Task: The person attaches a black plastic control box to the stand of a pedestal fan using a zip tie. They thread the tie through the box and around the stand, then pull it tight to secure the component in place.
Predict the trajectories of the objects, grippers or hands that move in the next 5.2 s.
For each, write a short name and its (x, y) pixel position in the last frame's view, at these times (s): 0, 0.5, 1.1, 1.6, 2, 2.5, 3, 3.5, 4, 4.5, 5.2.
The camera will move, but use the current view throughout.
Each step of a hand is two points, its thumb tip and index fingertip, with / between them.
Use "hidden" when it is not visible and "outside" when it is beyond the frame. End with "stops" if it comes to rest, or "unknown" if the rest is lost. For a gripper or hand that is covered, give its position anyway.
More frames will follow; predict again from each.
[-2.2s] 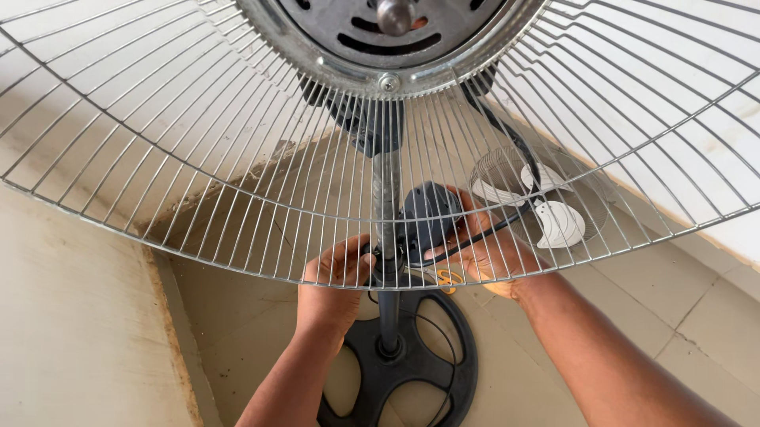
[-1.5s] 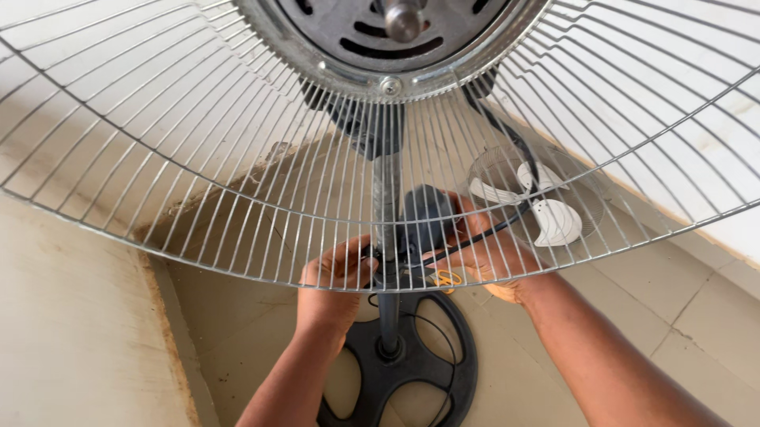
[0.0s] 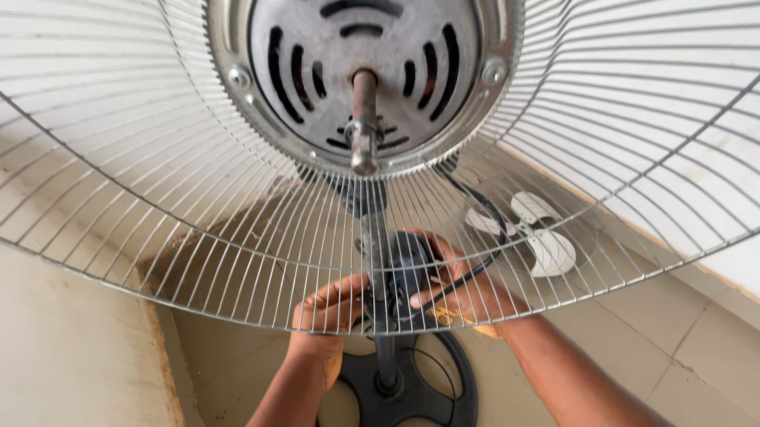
left hand: (364, 298)/(366, 280) (363, 292)/(357, 299) (360, 295)/(349, 285) (343, 287)/(336, 273) (357, 279)/(361, 308) (349, 299)/(352, 294) (354, 272)/(357, 316) (354, 290)/(357, 292) (356, 292)/(357, 292) (357, 291)/(358, 291) (352, 281)/(354, 306)
right hand: (410, 309)/(402, 233) (407, 312)/(398, 239) (411, 310)/(407, 234) (412, 311)/(404, 234) (410, 311)/(404, 236) (409, 309)/(402, 233) (407, 307)/(402, 233) (380, 317)/(409, 241) (347, 304)/(422, 251) (367, 298)/(432, 250) (364, 299)/(429, 252)

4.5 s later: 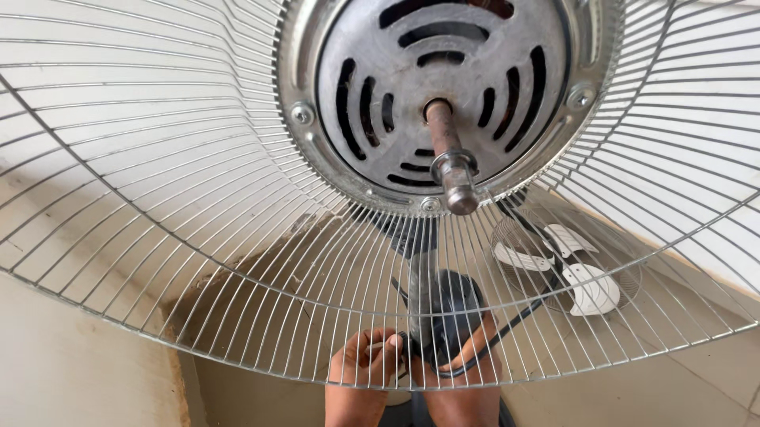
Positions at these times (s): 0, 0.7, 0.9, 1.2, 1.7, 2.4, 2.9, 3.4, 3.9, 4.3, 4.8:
left hand: (396, 336)/(397, 335) (392, 325)/(393, 351) (391, 323)/(386, 347) (396, 356)/(393, 331) (385, 329)/(394, 358) (390, 325)/(391, 367) (400, 336)/(395, 343) (372, 335)/(381, 346) (408, 352)/(404, 338) (402, 334)/(399, 360) (392, 310)/(392, 354)
right hand: (410, 345)/(480, 294) (408, 347)/(478, 296) (407, 352)/(468, 299) (398, 355)/(475, 293) (402, 349)/(473, 298) (403, 348)/(464, 305) (403, 342)/(467, 301) (402, 349)/(474, 294) (401, 350)/(464, 301) (399, 344)/(459, 304) (403, 349)/(471, 298)

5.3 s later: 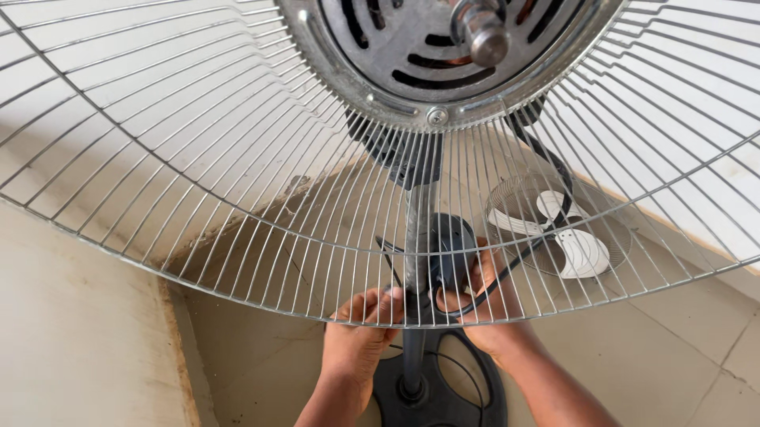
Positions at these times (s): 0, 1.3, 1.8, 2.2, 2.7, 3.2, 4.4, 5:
black plastic control box: (450, 251) outside outside outside outside outside outside outside
bolt with black knob: (403, 299) outside outside outside outside outside outside outside
left hand: (394, 292)/(395, 295) outside outside outside outside outside outside outside
right hand: (434, 292)/(453, 242) outside outside outside outside outside outside outside

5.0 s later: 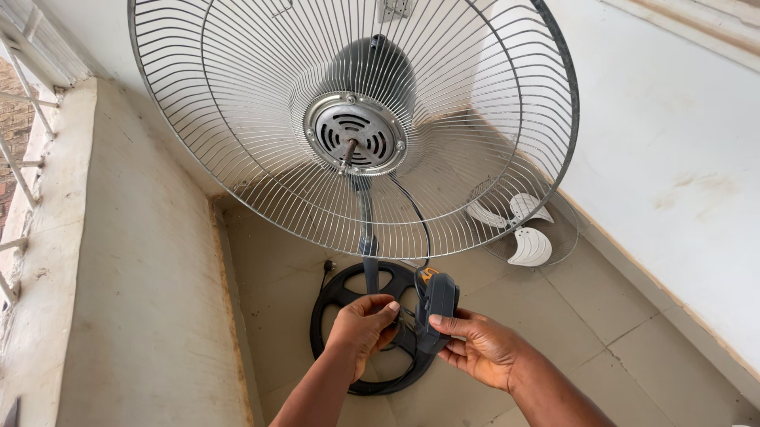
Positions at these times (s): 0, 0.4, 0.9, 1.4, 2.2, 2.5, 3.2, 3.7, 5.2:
left hand: (396, 303)/(399, 307) (403, 314)/(399, 310) (400, 320)/(399, 306) (397, 299)/(395, 283) (404, 300)/(402, 286) (405, 304)/(401, 305) (405, 312)/(404, 313) (409, 303)/(411, 298) (401, 292)/(400, 311)
right hand: (438, 317)/(429, 316) (440, 316)/(431, 314) (443, 300)/(435, 321) (446, 292)/(428, 334) (444, 302)/(436, 326) (446, 302)/(438, 323) (450, 307)/(444, 320) (453, 304)/(444, 319) (456, 303)/(447, 318)

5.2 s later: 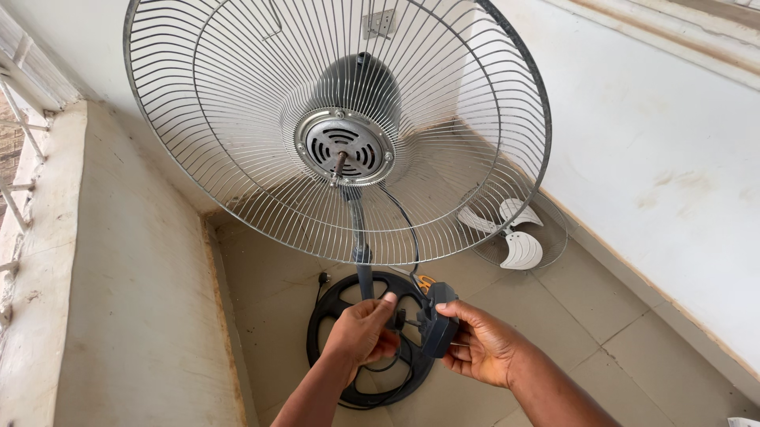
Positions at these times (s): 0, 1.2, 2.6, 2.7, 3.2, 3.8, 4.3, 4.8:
black plastic control box: (439, 319) (439, 320) (399, 313) (391, 309) (408, 293) (386, 237) (382, 236) (377, 233)
bolt with black knob: (401, 319) (401, 317) (339, 310) (338, 308) (335, 283) (334, 252) (343, 248) (351, 250)
left hand: (391, 298)/(392, 317) (409, 333)/(406, 307) (339, 305)/(338, 308) (338, 301)/(338, 306) (335, 286)/(334, 278) (337, 258)/(332, 247) (345, 255)/(342, 243) (356, 255)/(352, 247)
right hand: (445, 306)/(438, 322) (445, 306)/(438, 322) (396, 325)/(396, 317) (388, 321)/(386, 317) (395, 306)/(402, 289) (378, 262)/(384, 241) (374, 262)/(381, 240) (363, 259)/(373, 236)

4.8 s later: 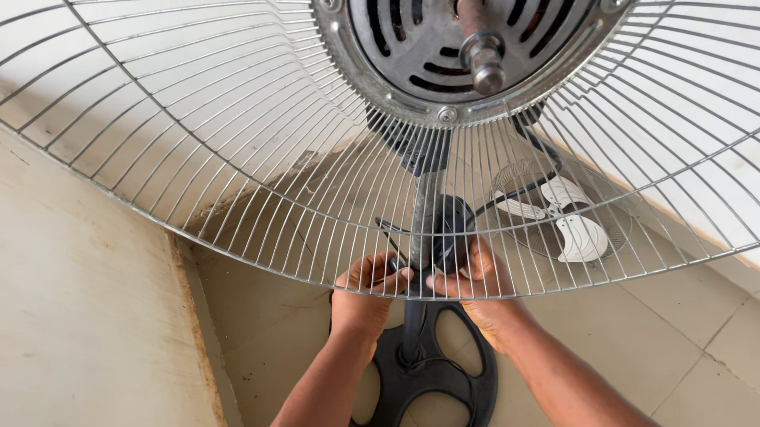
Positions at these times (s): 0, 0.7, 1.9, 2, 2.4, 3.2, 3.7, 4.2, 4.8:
bolt with black knob: (398, 266) (408, 264) (408, 261) (407, 262) (414, 257) (410, 260) (411, 262) stops
left hand: (409, 273)/(397, 258) (398, 264)/(403, 251) (397, 256)/(390, 249) (402, 255)/(400, 267) (412, 261)/(410, 252) (398, 268)/(391, 252) (409, 273)/(405, 259) (405, 262)/(404, 271) (399, 258)/(403, 281)
right hand: (429, 282)/(439, 239) (413, 283)/(444, 231) (412, 269)/(462, 249) (414, 269)/(462, 243) (416, 271)/(463, 251) (407, 272)/(461, 247) (414, 271)/(460, 243) (421, 271)/(462, 244) (419, 273)/(471, 240)

